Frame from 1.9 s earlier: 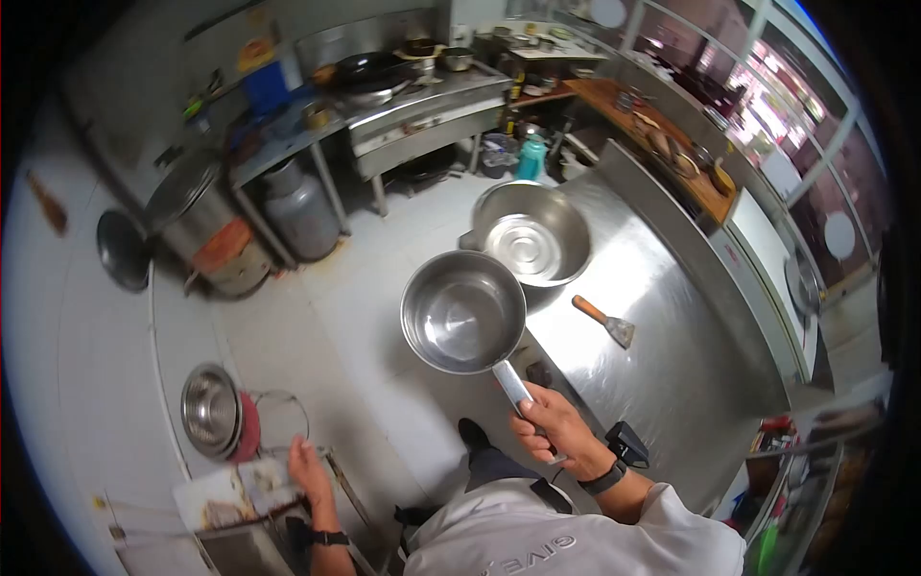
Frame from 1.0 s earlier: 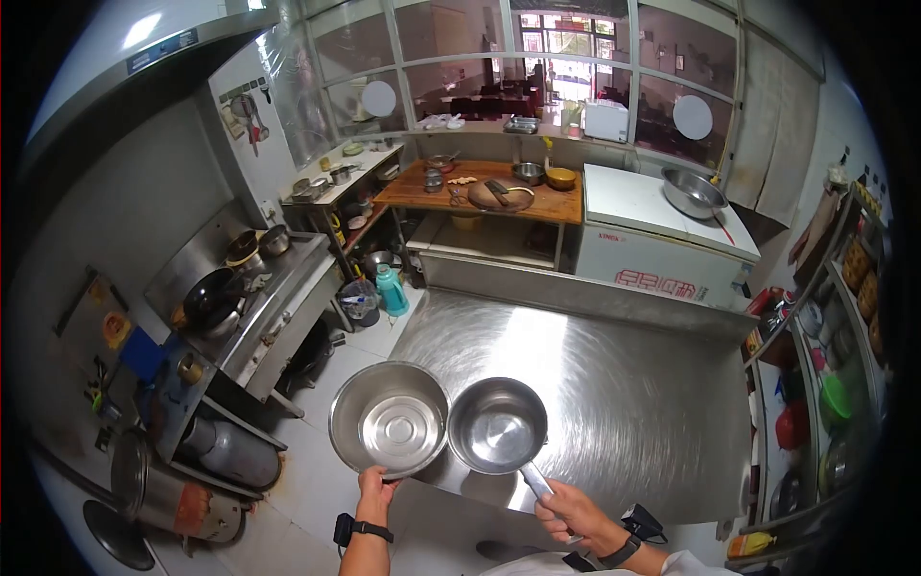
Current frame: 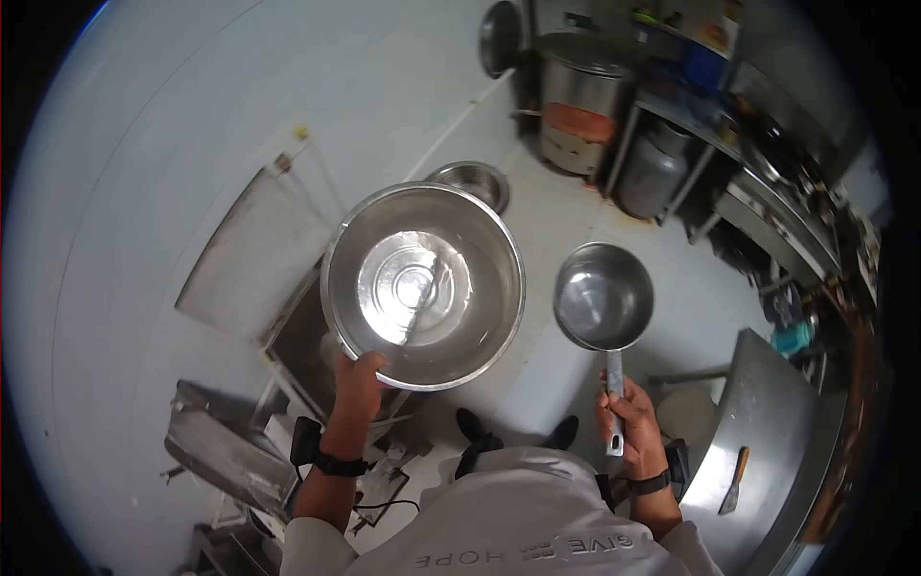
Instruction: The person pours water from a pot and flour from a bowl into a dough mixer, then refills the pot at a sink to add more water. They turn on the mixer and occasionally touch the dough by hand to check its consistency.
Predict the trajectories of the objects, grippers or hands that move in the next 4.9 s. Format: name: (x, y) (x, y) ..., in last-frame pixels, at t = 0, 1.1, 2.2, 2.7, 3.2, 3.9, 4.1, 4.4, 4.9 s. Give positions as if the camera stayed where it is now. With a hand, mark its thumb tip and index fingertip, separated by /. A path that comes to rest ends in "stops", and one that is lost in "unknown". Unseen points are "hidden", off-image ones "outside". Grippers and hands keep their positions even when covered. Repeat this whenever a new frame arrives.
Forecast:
small steel saucepan with long handle: (603, 298) (327, 307) (322, 295) (328, 294) (314, 288) (290, 299) (291, 288) (296, 284) (299, 273)
large stainless steel bowl: (423, 285) (245, 325) (258, 276) (239, 338) (248, 392) (265, 377) (269, 373) (272, 371) (282, 366)
left hand: (376, 357)/(372, 331) (245, 392)/(225, 376) (265, 363)/(214, 330) (268, 401)/(251, 399) (281, 444)/(260, 447) (293, 426)/(266, 426) (293, 420)/(270, 421) (289, 416)/(267, 416) (293, 415)/(273, 412)
right hand: (617, 387)/(606, 373) (359, 340)/(369, 346) (358, 320)/(366, 327) (366, 323)/(372, 327) (360, 312)/(362, 317) (335, 324)/(341, 326) (338, 313)/(343, 314) (342, 307)/(347, 310) (345, 291)/(346, 298)

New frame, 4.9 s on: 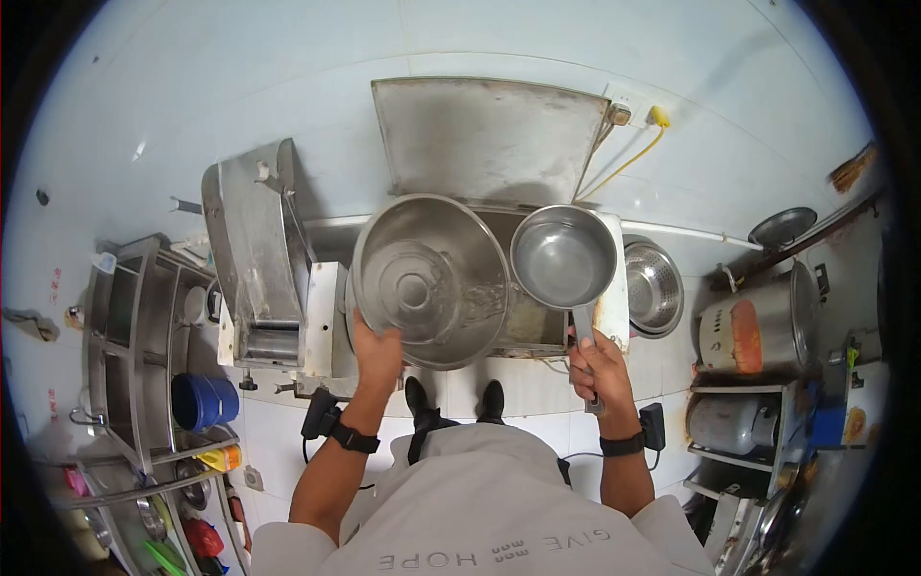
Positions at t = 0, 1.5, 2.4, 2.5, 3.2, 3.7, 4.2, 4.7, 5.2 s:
small steel saucepan with long handle: (563, 258) (615, 264) (621, 281) (621, 282) (606, 290) (549, 291) (528, 295) (576, 289) (592, 246)
large stainless steel bowl: (429, 281) (430, 252) (433, 231) (441, 231) (391, 224) (333, 261) (291, 289) (295, 292) (296, 302)
left hand: (388, 332)/(368, 300) (401, 323)/(388, 305) (379, 284)/(363, 235) (386, 286)/(377, 233) (355, 305)/(339, 273) (314, 355)/(292, 338) (278, 387)/(259, 370) (281, 389)/(263, 368) (283, 398)/(263, 381)
right hand: (584, 337)/(571, 333) (629, 342)/(612, 338) (628, 356)/(613, 353) (628, 357)/(614, 353) (610, 366)/(600, 360) (562, 362)/(564, 367) (545, 362)/(547, 368) (587, 356)/(583, 359) (597, 310)/(597, 309)

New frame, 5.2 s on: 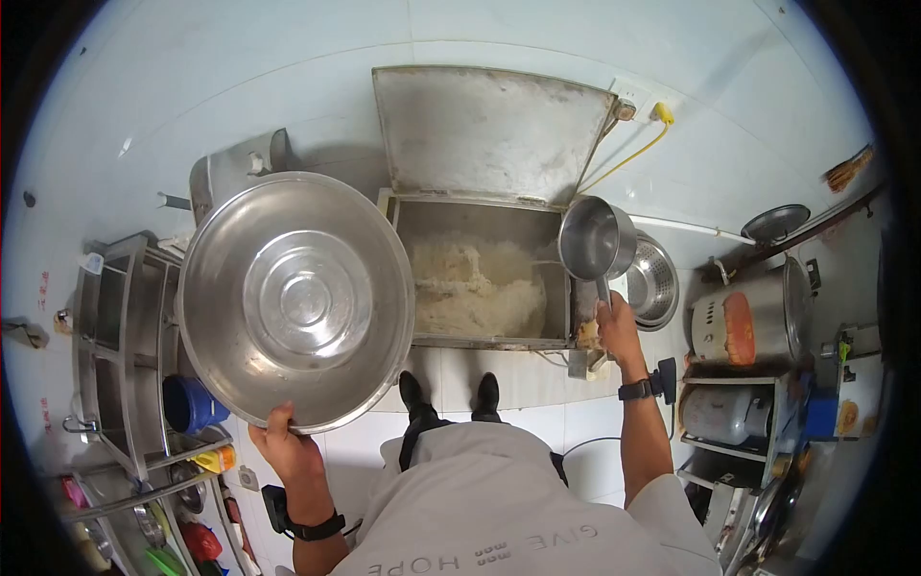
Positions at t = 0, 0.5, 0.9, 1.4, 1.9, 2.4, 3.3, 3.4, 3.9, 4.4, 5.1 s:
small steel saucepan with long handle: (596, 240) (593, 228) (519, 229) (520, 228) (585, 247) (614, 260) (627, 269) (620, 266) (471, 276) (168, 416) (94, 397)
large stainless steel bowl: (296, 302) (293, 314) (286, 312) (287, 312) (315, 294) (350, 293) (382, 324) (382, 333) (285, 415) (189, 521) (142, 505)
left hand: (286, 406)/(264, 387) (286, 420)/(262, 402) (276, 420)/(255, 404) (275, 418)/(255, 402) (296, 400)/(273, 378) (339, 394)/(314, 368) (383, 426)/(352, 404) (383, 435)/(355, 413) (301, 499)/(287, 485) (226, 558)/(218, 551) (169, 534)/(171, 536)
right hand: (601, 305)/(601, 304) (601, 293)/(605, 291) (540, 296)/(547, 287) (546, 312)/(553, 294) (578, 335)/(585, 322) (619, 344)/(604, 338) (637, 352)/(622, 346) (633, 349)/(618, 343) (528, 380)/(511, 364) (222, 468)/(225, 460) (114, 417)/(118, 421)

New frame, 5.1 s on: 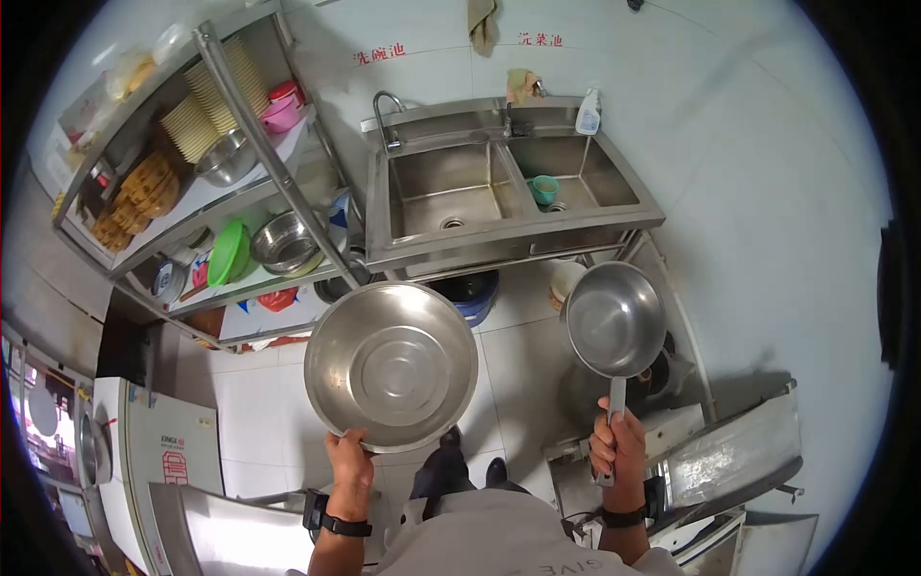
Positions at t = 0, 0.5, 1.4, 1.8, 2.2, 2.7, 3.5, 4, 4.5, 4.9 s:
small steel saucepan with long handle: (616, 320) (508, 210) (393, 162) (415, 137) (429, 121) (425, 117) (416, 121) (410, 122) (407, 125) (447, 129)
large stainless steel bowl: (391, 366) (312, 327) outside (275, 567) stops
left hand: (365, 427)/(355, 416) (306, 383)/(304, 380) outside unknown
right hand: (624, 412)/(606, 403) (539, 272)/(526, 268) (420, 194)/(411, 191) unknown

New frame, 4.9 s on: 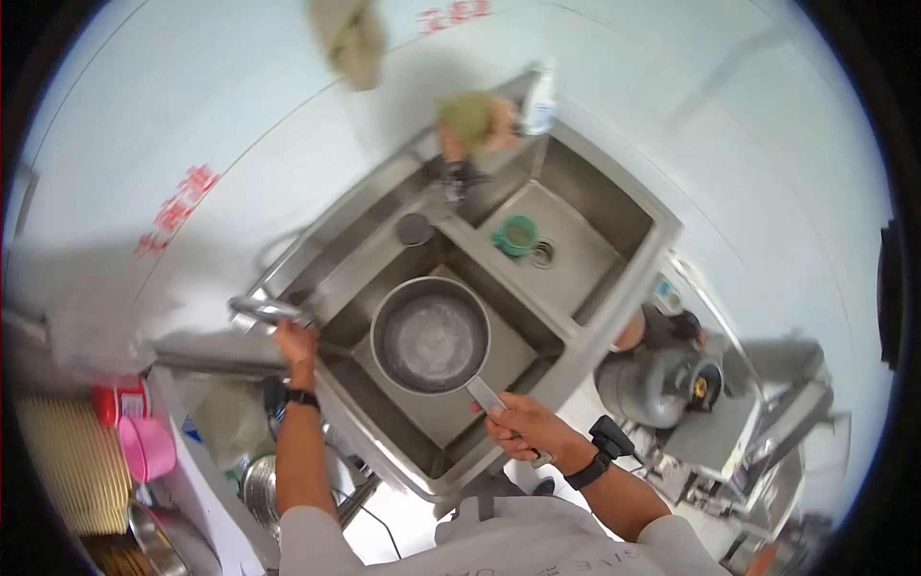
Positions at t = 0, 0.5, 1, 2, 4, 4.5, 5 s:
small steel saucepan with long handle: (430, 336) (720, 467) outside outside hidden hidden hidden
left hand: (297, 321)/(299, 316) (522, 420)/(518, 397) (641, 502)/(642, 493) (670, 554)/(669, 552) (629, 572)/(628, 572) (665, 556)/(664, 555) (683, 543)/(682, 542)
right hand: (494, 414)/(476, 415) (690, 530)/(675, 526) outside outside (347, 527)/(359, 525) outside outside

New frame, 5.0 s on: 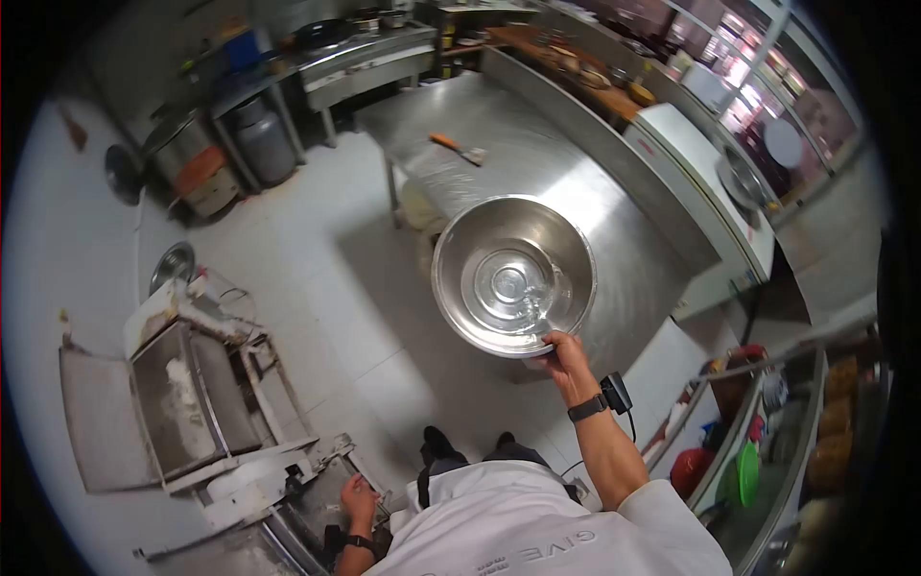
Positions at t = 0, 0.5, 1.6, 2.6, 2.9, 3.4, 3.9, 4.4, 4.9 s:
large stainless steel bowl: (514, 276) (345, 273) (175, 282) (154, 348) (148, 336) (158, 359) (145, 342) (139, 341) (136, 352)
left hand: (364, 483)/(361, 475) (327, 473)/(319, 465) (190, 457)/(181, 462) stops
right hand: (544, 336)/(542, 329) (382, 302)/(377, 300) (174, 274)/(176, 272) (144, 320)/(134, 316) (137, 314)/(123, 307) (144, 331)/(128, 324) (130, 312)/(111, 306) (125, 312)/(102, 312) (118, 319)/(98, 318)

